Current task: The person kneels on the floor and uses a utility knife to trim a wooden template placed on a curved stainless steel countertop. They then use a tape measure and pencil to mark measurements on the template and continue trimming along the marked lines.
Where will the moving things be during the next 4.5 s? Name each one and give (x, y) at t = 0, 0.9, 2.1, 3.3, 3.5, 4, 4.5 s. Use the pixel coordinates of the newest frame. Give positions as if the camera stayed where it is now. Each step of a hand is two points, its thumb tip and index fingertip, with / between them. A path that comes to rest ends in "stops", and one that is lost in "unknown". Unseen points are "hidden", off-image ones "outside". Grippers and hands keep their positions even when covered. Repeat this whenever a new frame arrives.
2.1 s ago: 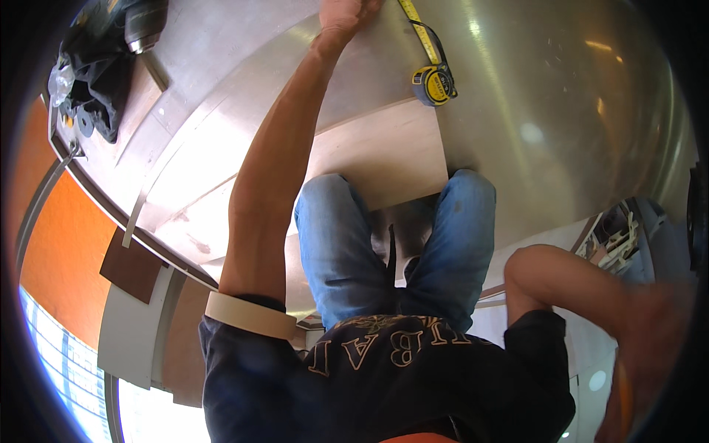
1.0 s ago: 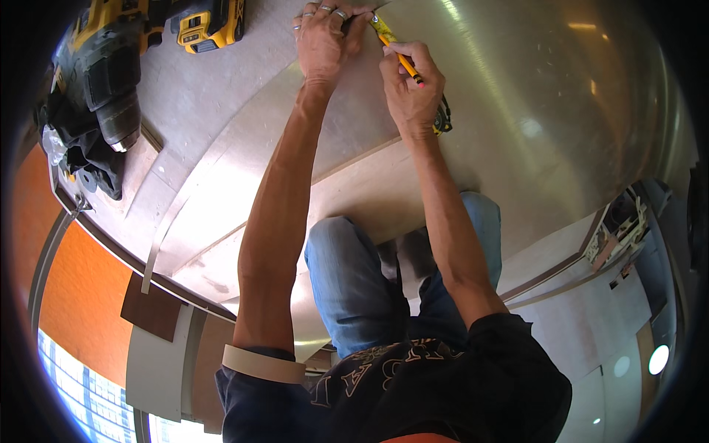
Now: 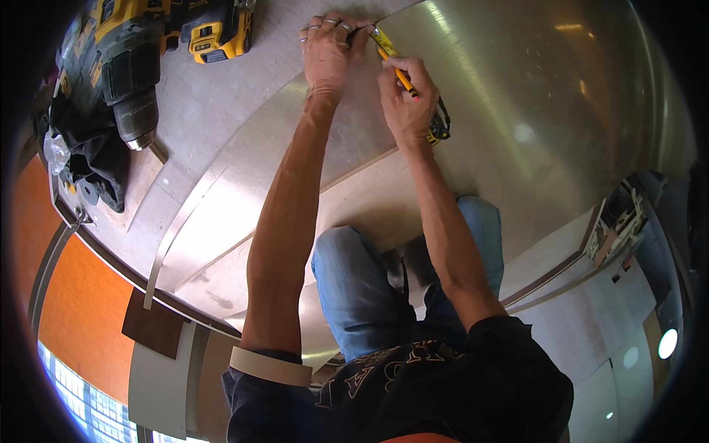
yellow and black tape measure: (436, 126) (436, 126) (436, 126) (436, 126) (436, 126) (425, 125) (536, 61)
yellow pencil: (399, 73) (403, 73) (399, 71) (403, 73) (410, 76) (446, 96) (549, 41)
left hand: (372, 30)/(364, 25) (371, 30)/(367, 24) (369, 29)/(365, 24) (369, 30)/(364, 25) (369, 30)/(365, 25) (364, 32)/(362, 25) outside
right hand: (385, 68)/(392, 68) (387, 65)/(394, 65) (385, 65)/(391, 63) (387, 64)/(394, 63) (396, 66)/(404, 61) (398, 128)/(427, 99) (516, 59)/(531, 48)

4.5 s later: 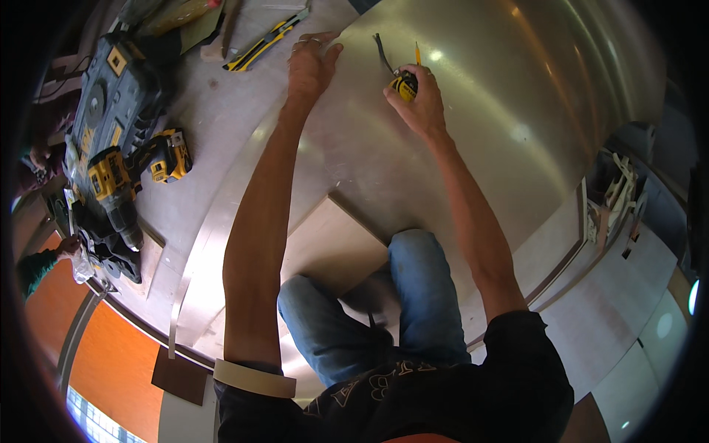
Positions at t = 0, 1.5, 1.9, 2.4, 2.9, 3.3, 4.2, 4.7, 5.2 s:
yellow and black tape measure: (404, 86) (439, 105) stops
yellow pencil: (418, 56) (473, 90) (384, 61) (376, 67) stops
left hand: (342, 51)/(339, 41) (353, 27)/(351, 20) (354, 29)/(353, 23) stops
right hand: (387, 94)/(404, 73) (435, 89)/(455, 75) (373, 52)/(375, 47) (367, 57)/(372, 52) stops

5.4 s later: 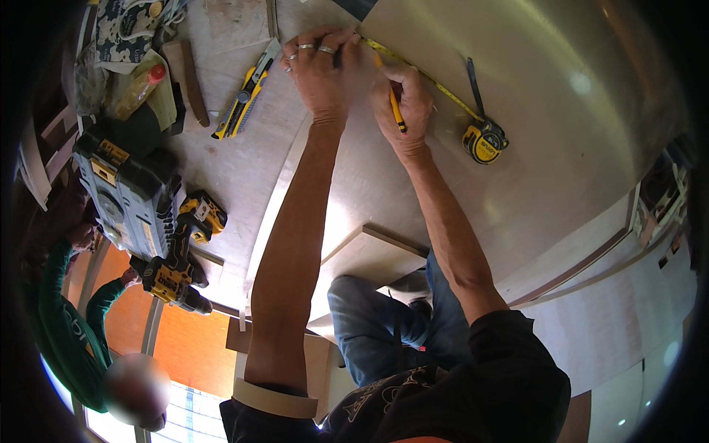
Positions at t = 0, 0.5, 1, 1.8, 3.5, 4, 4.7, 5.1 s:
yellow and black tape measure: (484, 142) (484, 142) (484, 142) (467, 222) hidden hidden (505, 289) (505, 289)
yellow pencil: (391, 96) outside hidden hidden outside hidden hidden hidden
grey-handled scoring knife: hidden hidden hidden hidden (420, 366) (420, 366) (409, 237) (401, 255)
left hand: (352, 39)/(351, 33) (355, 41)/(352, 37) (355, 43)/(354, 36) (355, 205)/(344, 193) (385, 288)/(382, 280) (385, 283)/(385, 277) (400, 309)/(400, 301) (365, 320)/(361, 314)
right hand: (379, 79)/(385, 76) outside outside (446, 221)/(472, 183) outside unknown

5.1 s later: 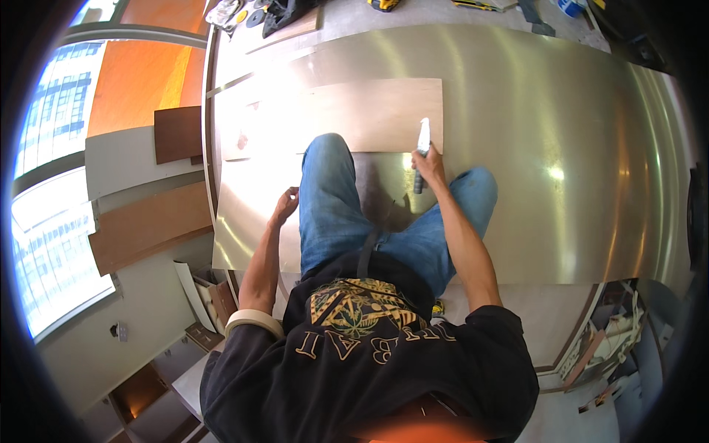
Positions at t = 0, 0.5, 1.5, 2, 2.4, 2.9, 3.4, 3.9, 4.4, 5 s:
long light plywood board: (327, 114) (347, 125) (361, 144) (418, 110) (443, 98) (433, 99) (444, 95) (458, 103) (461, 98) (463, 96)
grey-handled scoring knife: (422, 152) (467, 143) (488, 126) (573, 95) (593, 104) (570, 142) (569, 138) (565, 142) (568, 147) (570, 146)
left hand: (302, 194)/(303, 190) (278, 167)/(277, 164) (234, 149)/(234, 154) (275, 129)/(277, 131) (302, 119)/(299, 119) (312, 113)/(302, 115) (318, 111)/(307, 110) (311, 111)/(297, 111) stops
right hand: (413, 153)/(417, 149) (461, 143)/(465, 135) (477, 124)/(484, 131) (567, 97)/(571, 110) (587, 107)/(590, 119) (570, 128)/(572, 134) stops

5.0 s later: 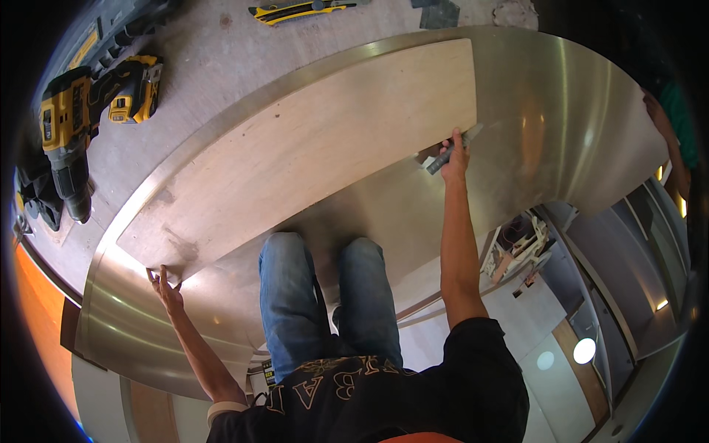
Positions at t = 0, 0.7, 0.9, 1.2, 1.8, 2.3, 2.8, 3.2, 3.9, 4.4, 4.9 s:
long light plywood board: (301, 147) (271, 165) (266, 168) (264, 169) (275, 163) (304, 147) (313, 137) (328, 128) (322, 134) stops
grey-handled scoring knife: (452, 151) (454, 151) (454, 149) (454, 150) (452, 152) (456, 149) (471, 150) (459, 6) (481, 57) (468, 14) (468, 12)
left hand: (160, 266)/(147, 265) (163, 264)/(150, 266) (162, 263)/(148, 266) (162, 262)/(148, 266) (162, 265)/(150, 266) (162, 262)/(148, 264) (216, 162)/(201, 154) (239, 130)/(229, 118) (243, 134)/(230, 119) stops
right hand: (456, 128)/(457, 131) (458, 126)/(456, 129) (457, 126)/(456, 128) (458, 126)/(457, 129) (459, 129)/(455, 131) (457, 128)/(456, 130) (471, 125)/(473, 124) (446, 17)/(461, 1) (466, 50)/(468, 49) outside outside

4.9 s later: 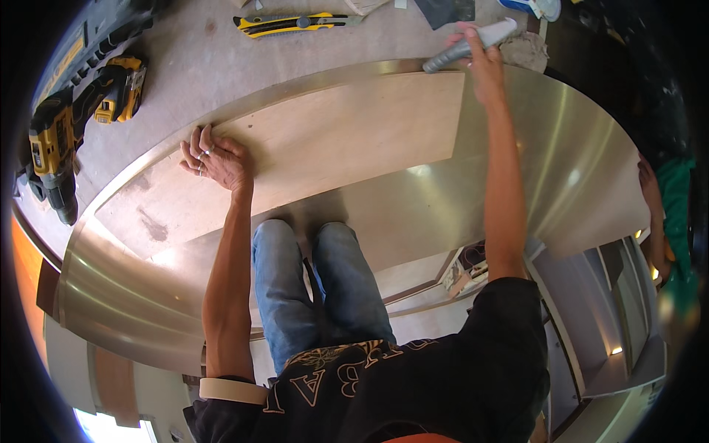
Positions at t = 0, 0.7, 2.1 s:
long light plywood board: (294, 150) (278, 153) (222, 182)
grey-handled scoring knife: (469, 47) (360, 116) (360, 106)
left hand: (219, 141)/(206, 125) (225, 140)/(214, 127) (239, 132)/(222, 121)
right hand: (473, 28)/(461, 23) (349, 116)/(357, 108) (355, 118)/(363, 101)

